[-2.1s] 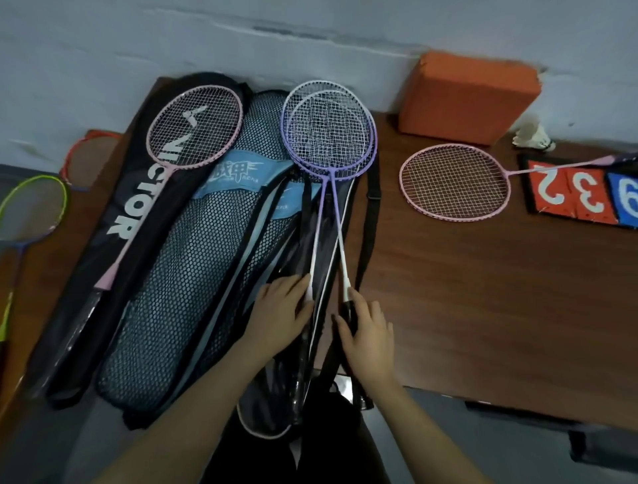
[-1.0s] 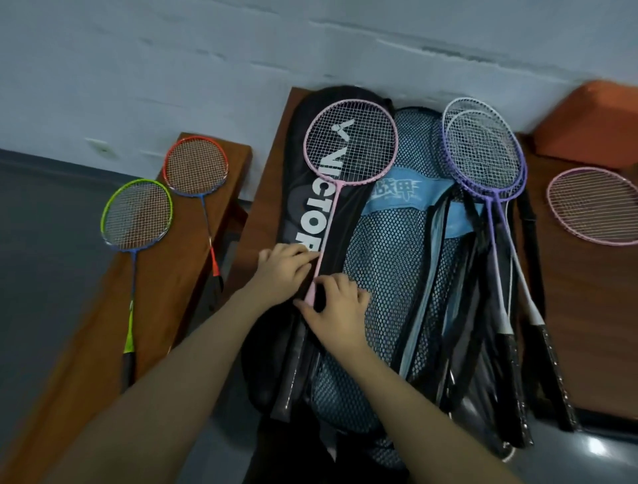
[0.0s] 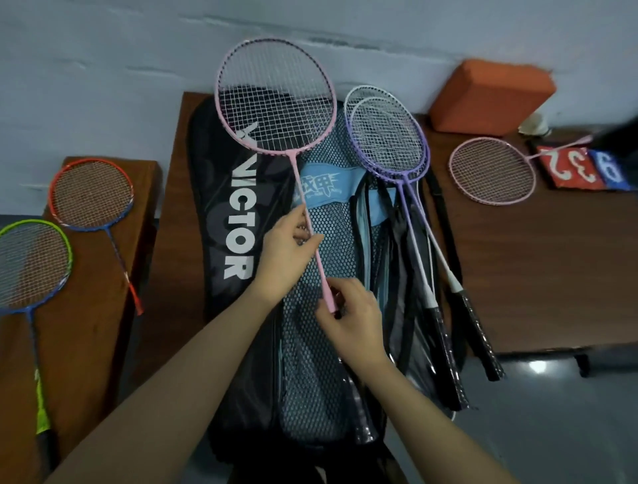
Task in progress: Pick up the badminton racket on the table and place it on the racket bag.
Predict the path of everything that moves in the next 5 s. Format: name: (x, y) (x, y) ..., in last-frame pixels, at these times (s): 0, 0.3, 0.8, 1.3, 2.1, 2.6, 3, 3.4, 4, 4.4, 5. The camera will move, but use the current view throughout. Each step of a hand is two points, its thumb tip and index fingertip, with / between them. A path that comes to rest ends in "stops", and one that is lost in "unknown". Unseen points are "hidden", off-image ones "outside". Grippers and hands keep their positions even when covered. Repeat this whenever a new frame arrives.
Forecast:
pink badminton racket: (307, 218) (376, 205) (449, 224) (430, 218) (428, 226) stops
pink badminton racket: (540, 154) (540, 154) (540, 154) (540, 154) (547, 165) (572, 172) (567, 179) (574, 198) (534, 229) (469, 242) (450, 216)
left hand: (321, 232)/(309, 197) (393, 220)/(379, 186) (477, 234)/(461, 209) (457, 232)/(444, 211) (501, 205)/(489, 196) (515, 187)/(498, 172) (513, 182)/(495, 160) (526, 191)/(494, 170) (502, 200)/(470, 164) (451, 180)/(431, 141) (433, 188)/(423, 161)
right hand: (321, 302)/(321, 286) (404, 296)/(403, 276) (544, 256)/(536, 247) (511, 218)/(510, 207) (520, 199)/(520, 203) (557, 186)/(545, 185) (568, 178)/(561, 165) (576, 192)/(577, 186) (548, 205)/(542, 209) (478, 250)/(477, 224) (462, 225)/(457, 209)

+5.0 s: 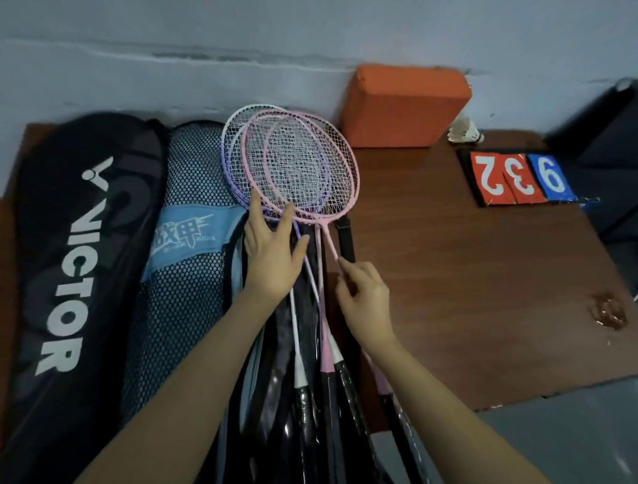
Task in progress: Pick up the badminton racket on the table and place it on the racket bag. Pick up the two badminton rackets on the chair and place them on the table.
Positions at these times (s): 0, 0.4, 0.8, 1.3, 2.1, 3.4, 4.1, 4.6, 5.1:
pink badminton racket: (337, 261) (321, 261) (334, 285) stops
left hand: (305, 234)/(291, 202) (288, 247)/(286, 232) (366, 312)/(363, 286) outside/(542, 462) (628, 421)/(613, 421) outside outside outside outside
right hand: (343, 276)/(339, 257) (328, 268)/(325, 249) (422, 330)/(417, 310) outside/(622, 479) outside outside outside outside outside

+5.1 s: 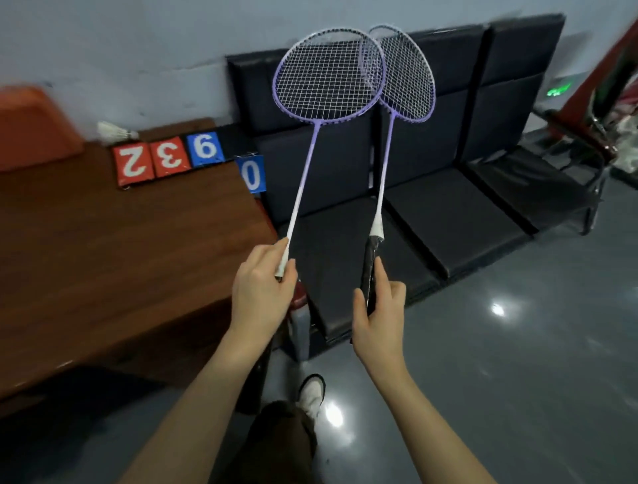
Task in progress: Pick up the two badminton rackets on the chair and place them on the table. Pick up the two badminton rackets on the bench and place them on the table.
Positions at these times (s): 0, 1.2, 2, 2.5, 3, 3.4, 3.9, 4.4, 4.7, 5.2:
purple and white badminton racket: (303, 180) outside outside outside outside outside hidden hidden hidden hidden
purple and white badminton racket: (386, 165) outside outside outside outside outside stops
left hand: (291, 261)/(287, 238) outside outside outside outside outside unknown
right hand: (357, 289)/(380, 252) outside outside outside outside outside outside outside outside outside

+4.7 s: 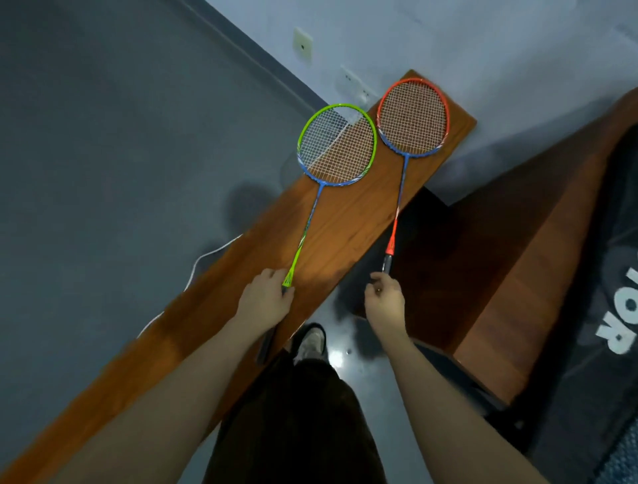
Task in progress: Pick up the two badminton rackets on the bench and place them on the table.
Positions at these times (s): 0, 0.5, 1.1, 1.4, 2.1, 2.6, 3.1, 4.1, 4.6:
green and blue badminton racket: (312, 213) (312, 213) (317, 189) (331, 171) (573, 310) outside outside outside outside
orange and blue badminton racket: (402, 187) (402, 187) (399, 181) (412, 167) outside outside outside outside outside
left hand: (292, 285)/(288, 268) (305, 254)/(304, 228) (306, 227)/(307, 207) (310, 224)/(313, 202) (517, 451)/(539, 411) outside outside outside outside
right hand: (371, 284)/(371, 274) (370, 243)/(394, 226) (377, 226)/(387, 209) (374, 238)/(396, 218) outside outside outside outside outside

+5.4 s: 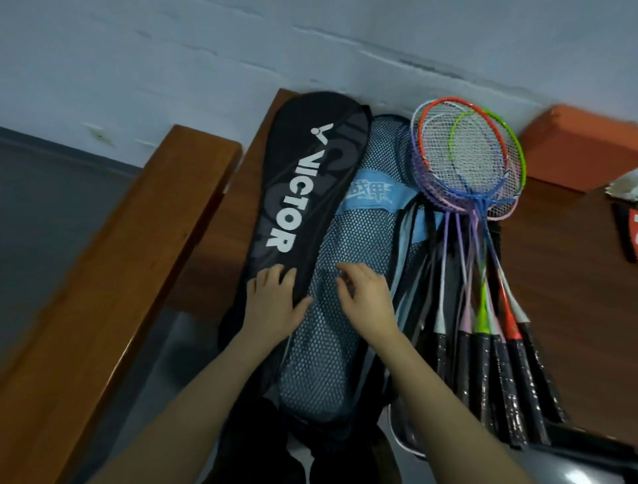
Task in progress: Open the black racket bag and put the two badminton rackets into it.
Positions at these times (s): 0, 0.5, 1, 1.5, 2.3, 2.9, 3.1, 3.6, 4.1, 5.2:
green and blue badminton racket: (483, 250) (483, 250) (483, 250) (483, 250) (483, 250) (483, 250) (483, 250) (483, 250) (484, 242) (517, 268)
orange and blue badminton racket: (492, 250) (492, 250) (492, 250) (492, 250) (492, 250) (492, 250) (492, 250) (486, 244) (486, 241) (519, 263)
black Victor racket bag: (284, 239) (284, 239) (274, 240) (285, 236) (335, 242) (384, 251) (390, 254) (384, 256) (373, 251) (397, 255)
left hand: (312, 295)/(292, 267) (290, 293)/(290, 269) (258, 260)/(262, 238) (251, 259)/(257, 233) (306, 233)/(313, 196) (402, 238)/(407, 214) (412, 243)/(417, 221) (410, 247)/(414, 225) (399, 239)/(403, 220) (427, 222)/(424, 205)
right hand: (340, 279)/(337, 265) (311, 269)/(316, 251) (294, 250)/(311, 225) (297, 238)/(292, 213) (356, 257)/(358, 234) (481, 275)/(482, 262) (500, 277)/(501, 270) (494, 275)/(492, 260) (486, 259)/(499, 243) (520, 292)/(528, 267)

